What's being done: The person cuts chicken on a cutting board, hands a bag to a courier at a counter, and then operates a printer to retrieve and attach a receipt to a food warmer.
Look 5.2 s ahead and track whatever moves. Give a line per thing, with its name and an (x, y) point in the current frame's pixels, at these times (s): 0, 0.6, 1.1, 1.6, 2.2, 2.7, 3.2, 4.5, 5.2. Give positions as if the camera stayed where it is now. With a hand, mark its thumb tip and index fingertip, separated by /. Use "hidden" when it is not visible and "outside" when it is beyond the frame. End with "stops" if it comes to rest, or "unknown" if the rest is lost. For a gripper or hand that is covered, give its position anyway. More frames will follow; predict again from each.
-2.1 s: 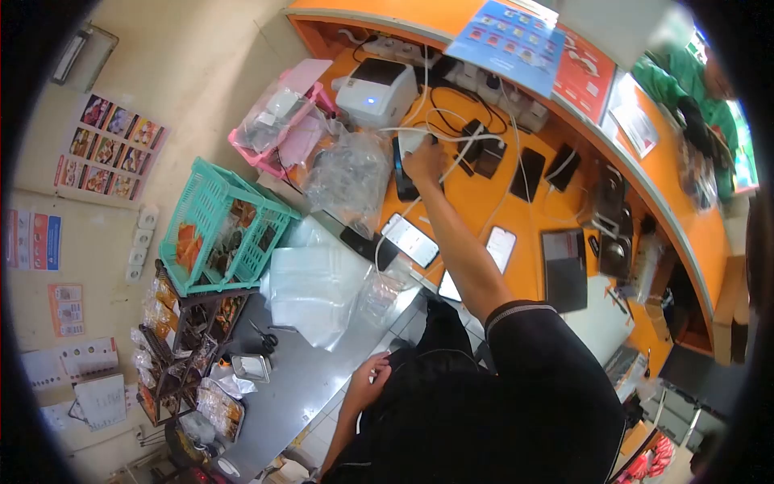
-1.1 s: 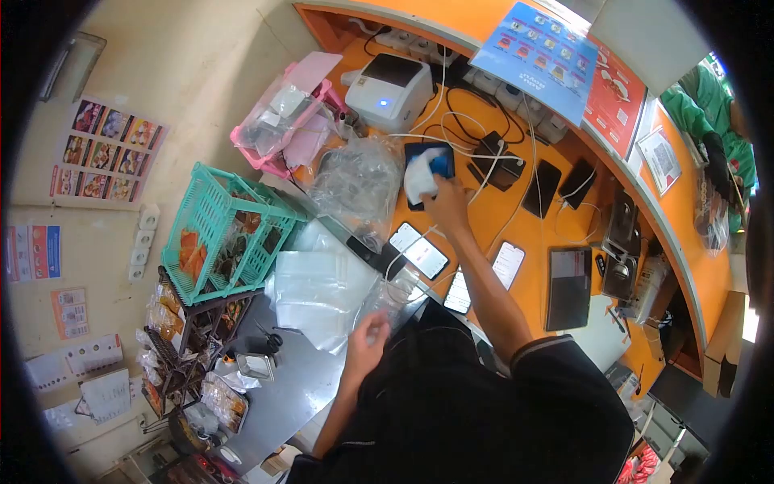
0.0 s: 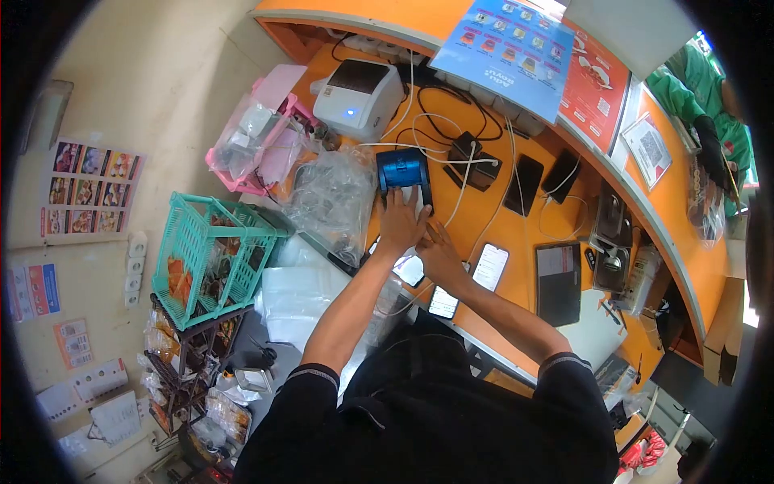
white paper receipt: (408, 197) (407, 199) (407, 201) (403, 198) (411, 190) (414, 189) (413, 188) (409, 197) (407, 230)
left hand: (428, 208)/(412, 186) (442, 209)/(415, 184) (406, 217)/(384, 213) (405, 215)/(393, 215) (397, 182)/(385, 167) (407, 177)/(404, 152) (409, 177)/(403, 152) (409, 177)/(403, 153) (385, 153)/(380, 146)
right hand: (426, 254)/(418, 241) (427, 255)/(421, 246) (413, 226)/(417, 216) (410, 199)/(424, 198) (414, 191)/(422, 196) (413, 190)/(417, 195) (413, 188)/(417, 193) (401, 190)/(407, 196) (422, 210)/(419, 202)

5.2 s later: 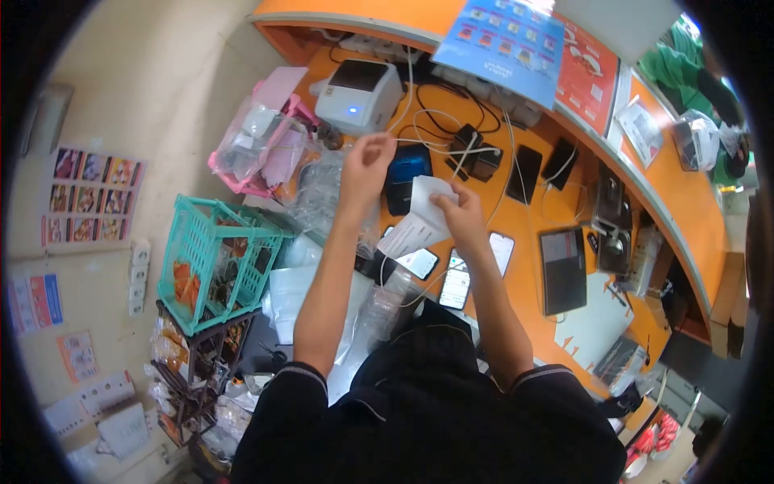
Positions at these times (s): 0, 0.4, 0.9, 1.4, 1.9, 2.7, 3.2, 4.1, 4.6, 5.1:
white paper receipt: (418, 218) (314, 322) (304, 448) outside outside outside outside outside stops
left hand: (395, 143)/(389, 138) (283, 330)/(320, 308) (288, 451)/(287, 438) outside outside outside outside outside stops
right hand: (432, 197)/(429, 190) (342, 324)/(317, 339) (336, 445)/(327, 457) outside outside outside outside outside stops

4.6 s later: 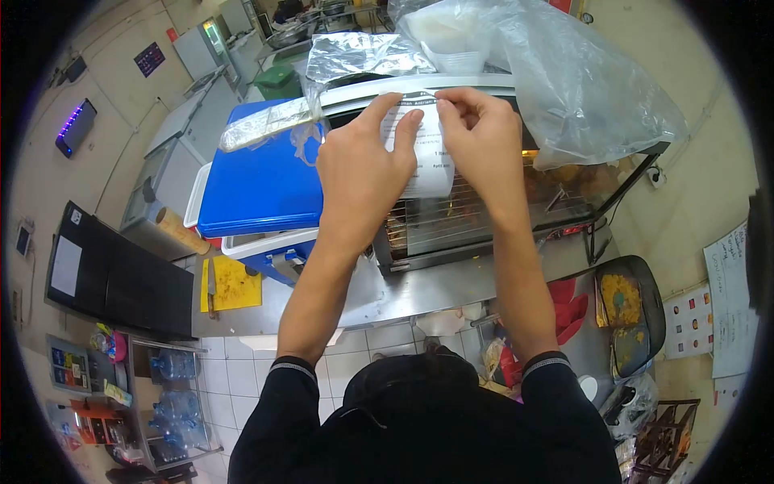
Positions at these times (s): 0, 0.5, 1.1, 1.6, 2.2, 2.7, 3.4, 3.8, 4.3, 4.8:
white paper receipt: (422, 145) (435, 149) (427, 138) (424, 129) (420, 127) (423, 125) (419, 127) (420, 129) (415, 145) (417, 138)
left hand: (417, 121)/(394, 104) (423, 124)/(416, 98) (421, 121)/(411, 97) (415, 128)/(402, 95) (409, 121)/(397, 98) (409, 125)/(395, 100) (398, 110)/(388, 98) (403, 115)/(390, 100) (408, 120)/(385, 102) (409, 130)/(385, 103)
right hand: (444, 105)/(442, 98) (447, 100)/(443, 97) (440, 105)/(442, 91) (441, 116)/(444, 95) (442, 119)/(447, 93) (449, 124)/(454, 92) (443, 115)/(451, 90) (416, 176)/(423, 152) (417, 172)/(411, 173) (416, 164)/(419, 177)

